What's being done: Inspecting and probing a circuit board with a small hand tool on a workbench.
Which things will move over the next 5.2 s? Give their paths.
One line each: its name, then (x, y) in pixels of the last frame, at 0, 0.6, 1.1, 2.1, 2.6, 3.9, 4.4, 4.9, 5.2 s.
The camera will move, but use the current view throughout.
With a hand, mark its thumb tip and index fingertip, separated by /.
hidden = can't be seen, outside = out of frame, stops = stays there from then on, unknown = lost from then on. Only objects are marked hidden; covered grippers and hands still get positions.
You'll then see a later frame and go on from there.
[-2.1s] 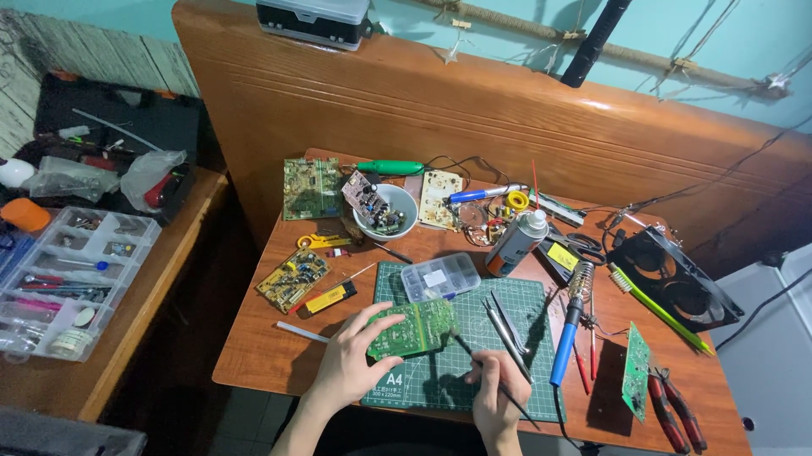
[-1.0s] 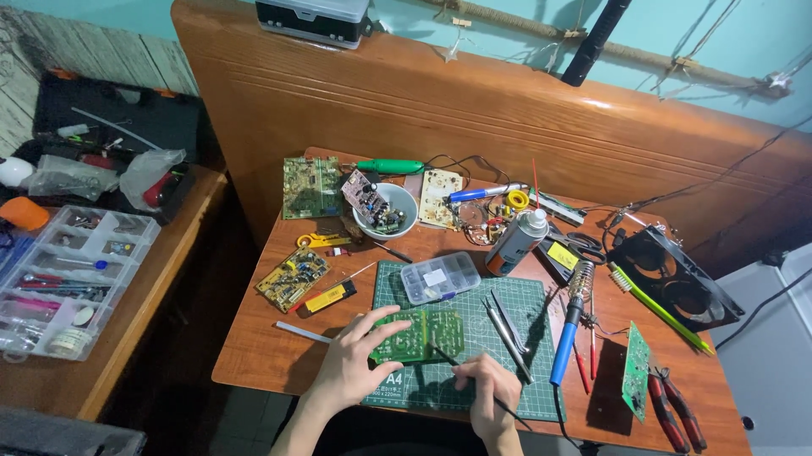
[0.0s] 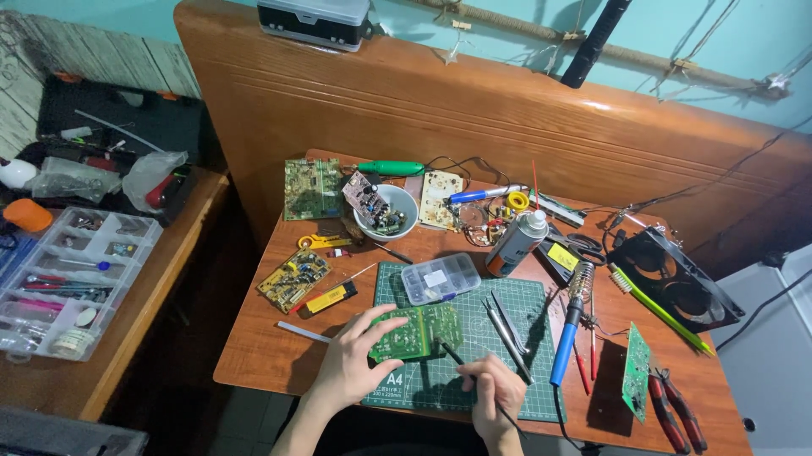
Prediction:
right hand: (489, 368)/(456, 371) (484, 361)/(466, 372) (491, 366)/(454, 380) (493, 369)/(463, 382) (484, 361)/(460, 379) (475, 356)/(461, 382) stops

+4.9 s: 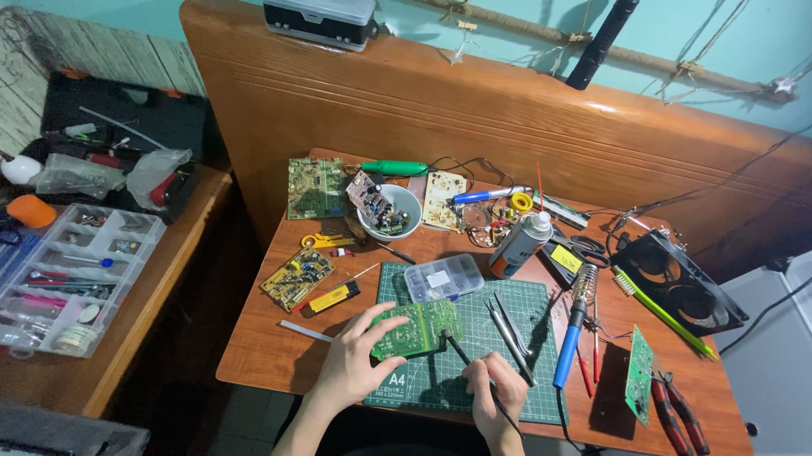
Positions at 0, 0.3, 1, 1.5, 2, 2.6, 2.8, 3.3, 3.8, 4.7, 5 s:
right hand: (477, 357)/(463, 383) (476, 357)/(463, 383) (477, 356)/(464, 379) (486, 366)/(461, 388) (492, 361)/(466, 384) (491, 356)/(465, 380) (494, 356)/(467, 381) (497, 356)/(469, 368) (487, 358)/(462, 371) (491, 353)/(466, 365) (485, 355)/(461, 367)

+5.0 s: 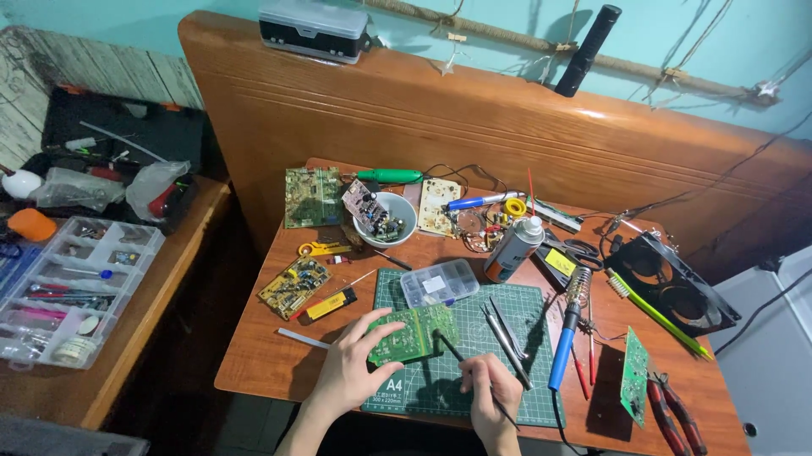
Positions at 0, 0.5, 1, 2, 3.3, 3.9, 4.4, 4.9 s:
right hand: (480, 359)/(458, 372) (477, 362)/(457, 371) (482, 368)/(459, 385) (470, 374)/(460, 393) (468, 370)/(442, 365) stops

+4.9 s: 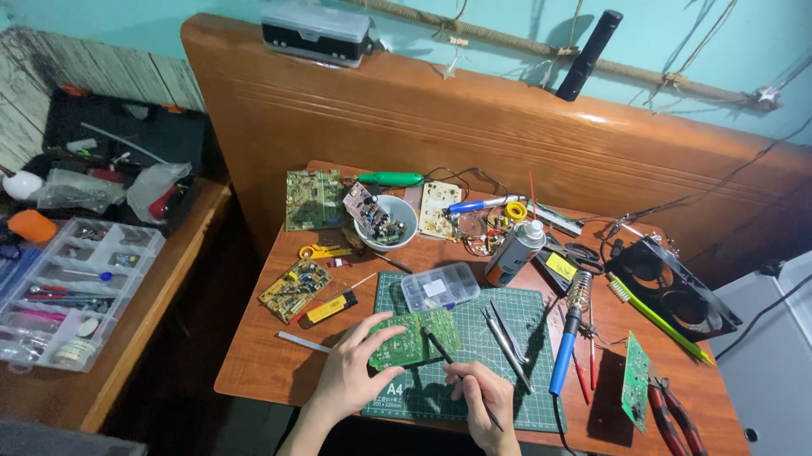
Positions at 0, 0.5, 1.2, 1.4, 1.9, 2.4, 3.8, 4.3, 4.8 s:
right hand: (469, 371)/(443, 370) (471, 368)/(444, 368) (476, 373)/(447, 369) (481, 375)/(450, 384) (477, 374)/(448, 378) (473, 374)/(446, 373) (483, 374)/(456, 388) stops

